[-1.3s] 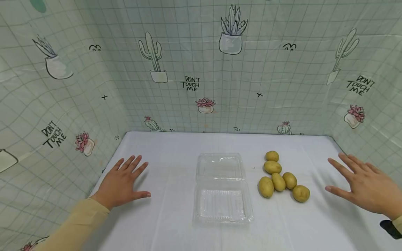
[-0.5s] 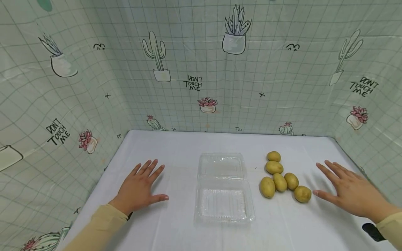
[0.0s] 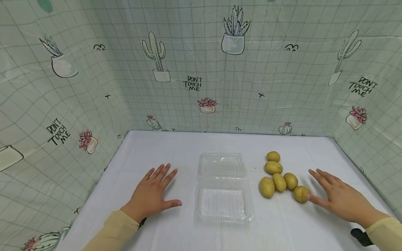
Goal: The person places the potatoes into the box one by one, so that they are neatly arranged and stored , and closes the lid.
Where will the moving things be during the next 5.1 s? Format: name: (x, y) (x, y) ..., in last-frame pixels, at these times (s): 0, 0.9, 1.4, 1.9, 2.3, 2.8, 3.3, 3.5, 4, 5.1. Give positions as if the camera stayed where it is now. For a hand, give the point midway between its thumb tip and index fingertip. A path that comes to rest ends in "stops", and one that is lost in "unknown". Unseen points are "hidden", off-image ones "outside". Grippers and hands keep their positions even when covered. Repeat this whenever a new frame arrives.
small yellow potato: (301, 195) (301, 195) (301, 195) (302, 194) (302, 195) (302, 197) (304, 198) (305, 197) (287, 184) (222, 191)
right hand: (308, 182) (301, 189) (299, 191) (297, 192) (298, 193) (299, 194) (300, 195) (301, 193) (283, 181) (219, 190)

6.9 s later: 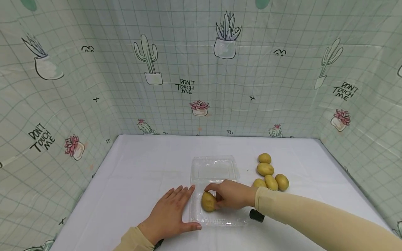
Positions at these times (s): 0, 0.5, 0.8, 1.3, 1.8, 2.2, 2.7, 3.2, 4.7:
right hand: (211, 198) (210, 199) (208, 198) (208, 198) (213, 190) (228, 180) (266, 173) (283, 174) (279, 180)

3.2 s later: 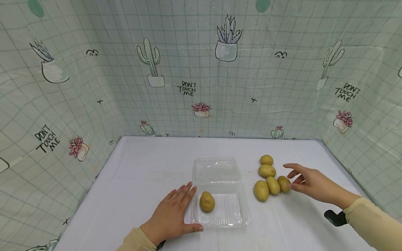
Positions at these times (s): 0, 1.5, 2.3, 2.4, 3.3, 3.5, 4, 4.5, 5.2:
small yellow potato: (284, 184) (283, 184) (284, 184) (284, 184) (286, 184) (289, 183) (287, 177) (270, 179) (233, 190)
right hand: (285, 175) (281, 182) (280, 183) (280, 183) (282, 183) (284, 181) (283, 175) (266, 176) (232, 189)

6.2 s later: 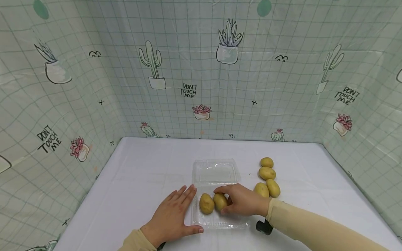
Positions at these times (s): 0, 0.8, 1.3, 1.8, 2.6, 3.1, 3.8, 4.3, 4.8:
right hand: (219, 200) (221, 202) (219, 201) (217, 201) (217, 200) (220, 201) (218, 201) (220, 201) (226, 192)

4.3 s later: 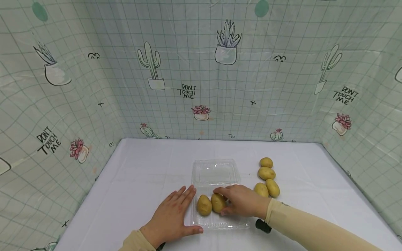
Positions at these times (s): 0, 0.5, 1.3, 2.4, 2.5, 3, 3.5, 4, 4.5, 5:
right hand: (219, 201) (225, 193) (264, 182) (272, 186) (272, 186) (270, 186) stops

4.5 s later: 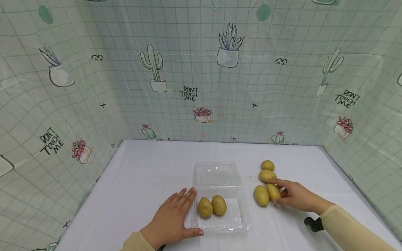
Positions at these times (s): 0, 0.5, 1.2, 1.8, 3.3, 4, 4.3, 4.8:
oblong yellow potato: (273, 192) (274, 193) (278, 188) (269, 184) (236, 195) (232, 205) stops
right hand: (270, 191) (270, 191) (275, 185) (266, 182) (234, 195) (231, 203) stops

